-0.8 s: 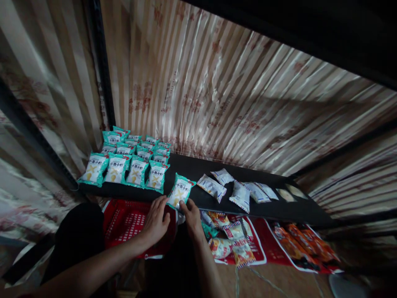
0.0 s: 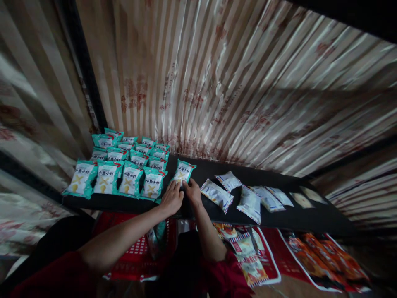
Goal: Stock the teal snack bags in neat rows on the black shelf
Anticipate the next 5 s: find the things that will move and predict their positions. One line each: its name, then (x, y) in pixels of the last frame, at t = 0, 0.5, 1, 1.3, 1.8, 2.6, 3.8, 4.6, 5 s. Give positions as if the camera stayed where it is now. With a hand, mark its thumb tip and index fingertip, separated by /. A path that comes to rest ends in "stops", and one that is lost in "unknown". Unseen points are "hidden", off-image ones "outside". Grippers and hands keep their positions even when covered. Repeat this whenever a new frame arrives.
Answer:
teal snack bag: (182, 174) (181, 160) (176, 156) stops
teal snack bag: (161, 231) (161, 231) (161, 231) (161, 231) (161, 231) (161, 231) (161, 231) (158, 223) (152, 225)
left hand: (182, 191)/(181, 183) (181, 174)/(179, 168) (178, 165)/(178, 161) (178, 165)/(176, 161) (177, 166)/(175, 161) (180, 182)/(183, 177) (149, 250)/(150, 253) (158, 220)/(158, 221) unknown
right hand: (184, 180)/(184, 179) (182, 166)/(186, 163) (179, 160)/(180, 157) (178, 159)/(181, 156) (177, 160)/(179, 157) (183, 176)/(183, 173) (151, 245)/(153, 241) (157, 235)/(160, 223) (151, 236)/(150, 228)

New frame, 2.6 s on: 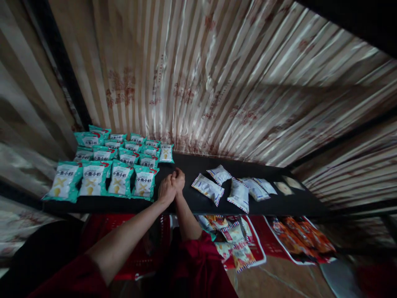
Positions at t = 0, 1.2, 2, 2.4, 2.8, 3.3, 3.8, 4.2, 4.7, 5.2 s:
teal snack bag: (153, 228) (153, 228) (152, 221) (145, 223) (135, 230) (132, 235) (128, 240) (128, 245) (131, 245) (140, 244)
left hand: (173, 179)/(175, 174) (143, 249)/(144, 251) (152, 218)/(152, 219) unknown
right hand: (175, 173)/(176, 169) (146, 243)/(147, 239) (151, 232)/(154, 221) (145, 235)/(143, 227) (146, 237)/(143, 230) (146, 238)/(146, 231) (141, 246)/(147, 229) (135, 257)/(141, 230) (131, 259)/(136, 237) (133, 261)/(140, 239)

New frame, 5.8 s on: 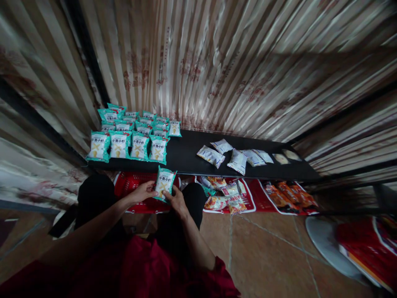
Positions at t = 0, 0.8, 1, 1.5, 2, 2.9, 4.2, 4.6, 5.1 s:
teal snack bag: (164, 184) (172, 176) (174, 175) (175, 168) (180, 161) (181, 143) (178, 133) stops
left hand: (159, 195)/(159, 185) (165, 189)/(167, 179) (168, 188)/(168, 178) (172, 181)/(171, 174) (171, 173)/(171, 163) (178, 160)/(179, 150) (180, 151)/(178, 143) stops
right hand: (163, 191)/(164, 186) (177, 178)/(174, 175) (178, 175)/(175, 173) (180, 172)/(177, 170) (183, 165)/(181, 163) (183, 148)/(182, 149) (181, 139)/(180, 138) stops

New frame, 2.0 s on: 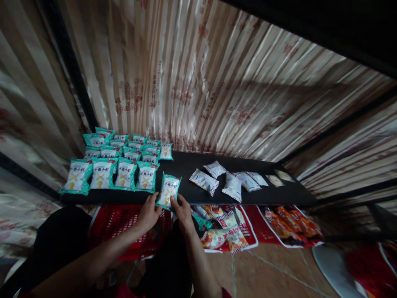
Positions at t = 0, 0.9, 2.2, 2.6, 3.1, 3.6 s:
teal snack bag: (169, 191) (171, 170) (168, 159) (168, 158) (168, 158) (167, 161)
left hand: (159, 206)/(159, 193) (167, 189)/(168, 177) (170, 177)/(168, 168) (170, 177)/(169, 167) (169, 177)/(169, 168) (168, 186)/(171, 177)
right hand: (172, 197)/(170, 193) (173, 174)/(172, 174) (171, 164)/(170, 162) (171, 162)/(170, 160) (171, 163)/(172, 160) (176, 168)/(178, 166)

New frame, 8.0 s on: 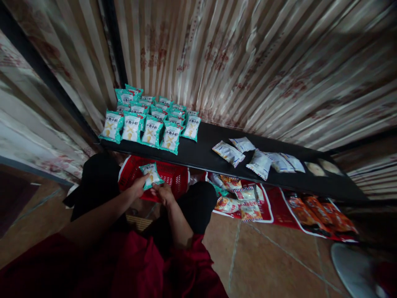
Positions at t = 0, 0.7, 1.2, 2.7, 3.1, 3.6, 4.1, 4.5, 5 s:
teal snack bag: (151, 176) (148, 177) (148, 176) (143, 183) (148, 184) (168, 173) (191, 160) (201, 146) (196, 138)
left hand: (151, 175)/(153, 176) (146, 170)/(149, 170) (142, 163)/(144, 164) (146, 166)/(148, 170) (149, 180)/(151, 178) (169, 177)/(167, 172) (184, 166)/(179, 156) (189, 165)/(193, 155) (190, 158)/(193, 148)
right hand: (152, 183)/(154, 184) (153, 185)/(154, 184) (154, 184)/(154, 183) (147, 183)/(149, 180) (153, 185)/(153, 178) (176, 177)/(173, 170) (194, 167)/(192, 162) (201, 153)/(200, 150) (197, 145)/(197, 142)

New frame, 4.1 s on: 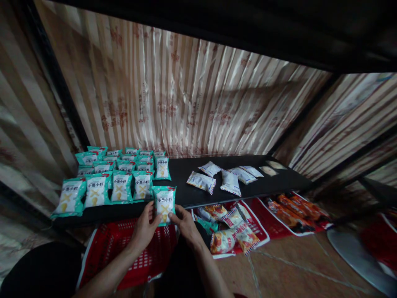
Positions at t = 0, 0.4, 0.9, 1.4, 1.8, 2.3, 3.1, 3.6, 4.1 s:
teal snack bag: (164, 205) (171, 186) (166, 178) (164, 174) stops
left hand: (160, 214)/(154, 203) (166, 210)/(168, 197) (166, 201)/(166, 188) (165, 197)/(165, 187) (165, 196)/(165, 185) (165, 198)/(165, 187) (175, 205)/(179, 193) (203, 233)/(212, 231) (206, 237)/(215, 239)
right hand: (168, 213)/(167, 207) (174, 192)/(173, 189) (170, 184)/(170, 181) (167, 180)/(168, 176) (166, 180)/(165, 178) (165, 171)/(168, 167) (180, 186)/(180, 181) (214, 228)/(215, 221) (220, 226)/(216, 223)

